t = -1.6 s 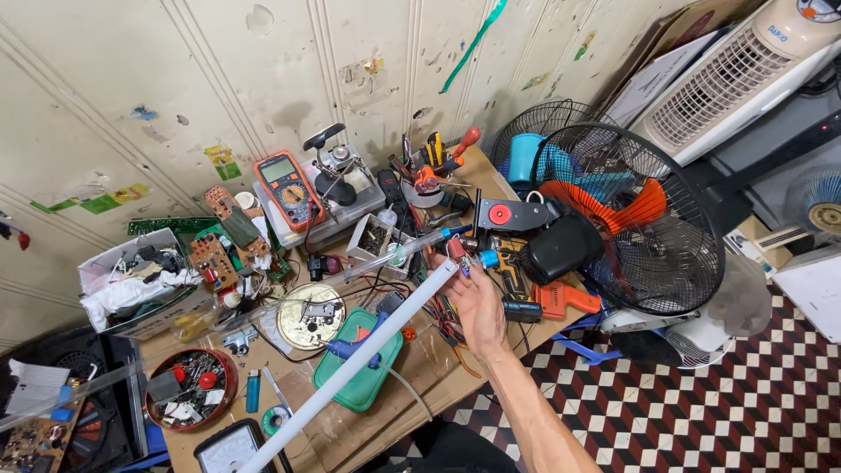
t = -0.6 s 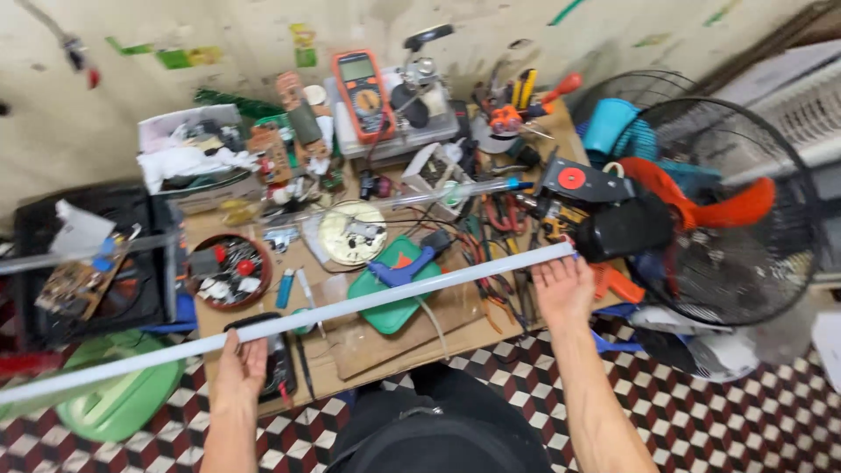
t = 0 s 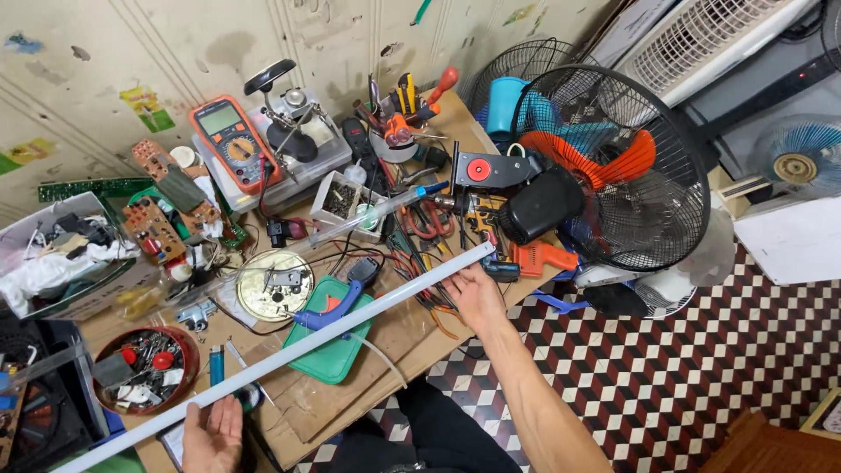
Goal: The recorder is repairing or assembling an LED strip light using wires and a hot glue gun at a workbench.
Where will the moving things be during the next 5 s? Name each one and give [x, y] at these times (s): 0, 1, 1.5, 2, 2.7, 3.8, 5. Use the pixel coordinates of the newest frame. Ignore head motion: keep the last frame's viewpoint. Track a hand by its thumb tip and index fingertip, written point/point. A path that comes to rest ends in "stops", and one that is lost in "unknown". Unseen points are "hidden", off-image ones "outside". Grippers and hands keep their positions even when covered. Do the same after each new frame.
long white LED tube light: [269, 364] [262, 371] [241, 383] [244, 382] [246, 380] [185, 409] hidden
left hand: [191, 402]/[210, 395] [235, 387]/[249, 384] [240, 390]/[256, 382] [246, 389]/[261, 380] [250, 387]/[264, 374] [165, 388]/[190, 371] outside
right hand: [467, 266]/[460, 256] [469, 323]/[475, 311] [464, 322]/[466, 316] [453, 329]/[458, 325] [448, 330]/[447, 306] [278, 330]/[276, 321] unknown

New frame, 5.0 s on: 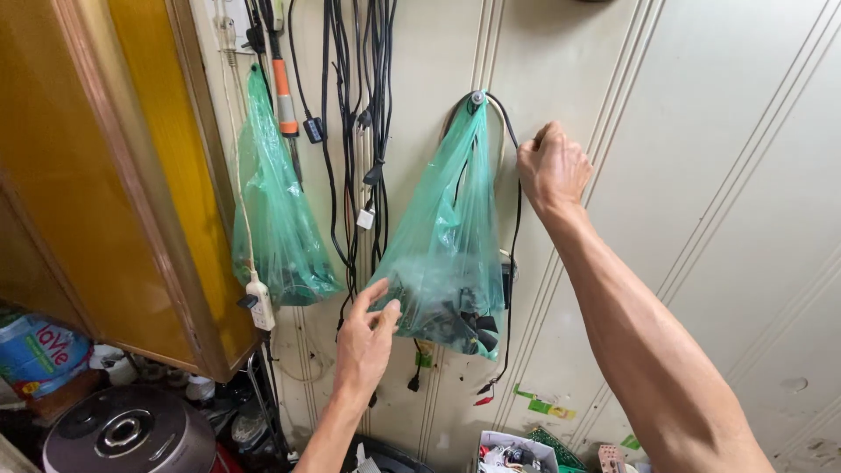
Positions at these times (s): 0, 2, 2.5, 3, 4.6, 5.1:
black cable with red and black alligator clips: [518, 191] outside outside hidden hidden outside
left hand: [395, 304]/[384, 283] outside outside unknown

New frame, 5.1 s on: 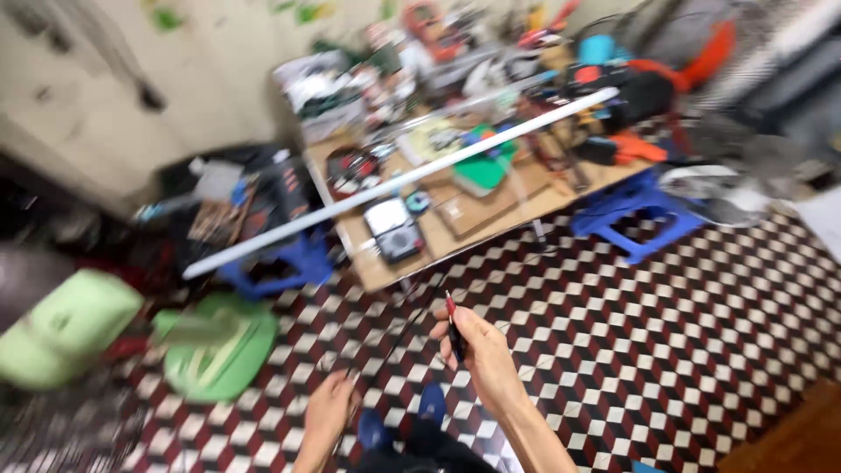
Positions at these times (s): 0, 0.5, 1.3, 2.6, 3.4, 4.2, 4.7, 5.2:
long white LED tube light: [414, 175] [414, 175] [414, 175] [344, 227] [308, 206] [319, 208] stops
black cable with red and black alligator clips: [444, 339] [344, 349] [223, 374] [159, 293] [10, 261] [33, 261] stops
left hand: [350, 382]/[352, 377] [330, 360]/[340, 347] [206, 364]/[221, 351] [151, 295]/[164, 299] [8, 259]/[23, 254] [34, 252]/[50, 249] stops
right hand: [461, 312]/[436, 318] [350, 354]/[342, 358] [222, 364]/[223, 368] [161, 268]/[158, 262] [84, 226]/[89, 223] [95, 230]/[100, 227] stops

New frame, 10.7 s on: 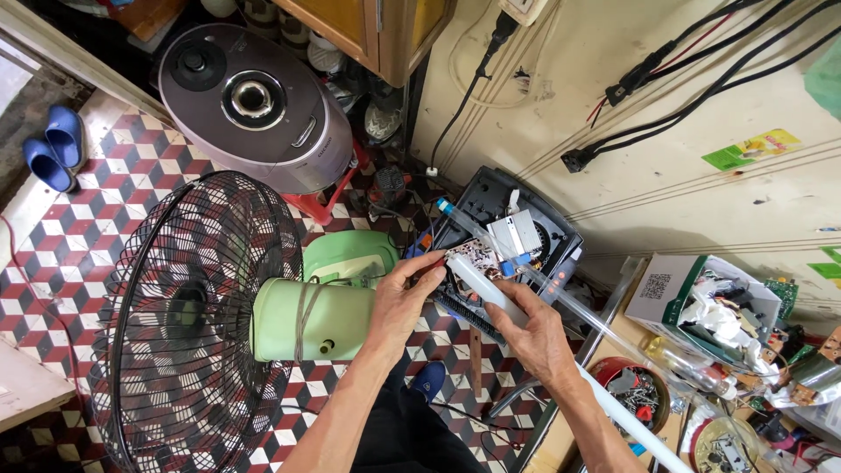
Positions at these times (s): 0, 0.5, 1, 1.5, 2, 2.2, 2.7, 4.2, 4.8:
long white LED tube light: [607, 402] [625, 418] [662, 452] [669, 449] [676, 399] stops
black cable with red and black alligator clips: [428, 269] [441, 266] [477, 340] [548, 394] [603, 432] [616, 452] outside outside outside
left hand: [442, 273]/[443, 255] [410, 268]/[411, 247] [464, 338]/[462, 327] [518, 369]/[521, 373] [514, 303]/[521, 311] [521, 292]/[531, 300] outside/[599, 472] outside [672, 471]/[658, 439]
right hand: [489, 309]/[492, 286] [503, 293]/[511, 269] [559, 311]/[573, 289] [602, 346]/[633, 324] outside outside outside outside outside

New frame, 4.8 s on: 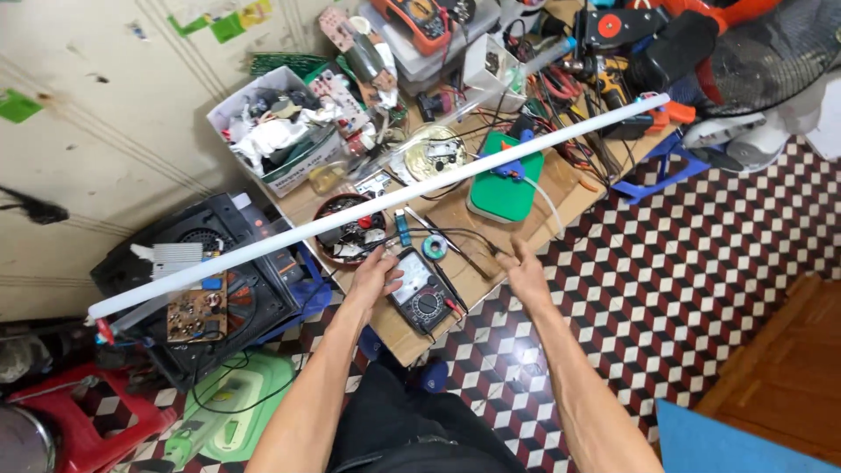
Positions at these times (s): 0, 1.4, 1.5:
black cable with red and black alligator clips: [440, 233] [506, 230] [506, 230]
left hand: [392, 259]/[382, 248] [639, 307]/[631, 312] [636, 290]/[628, 289]
right hand: [501, 255]/[515, 237] [670, 339]/[659, 347] [681, 327]/[674, 297]

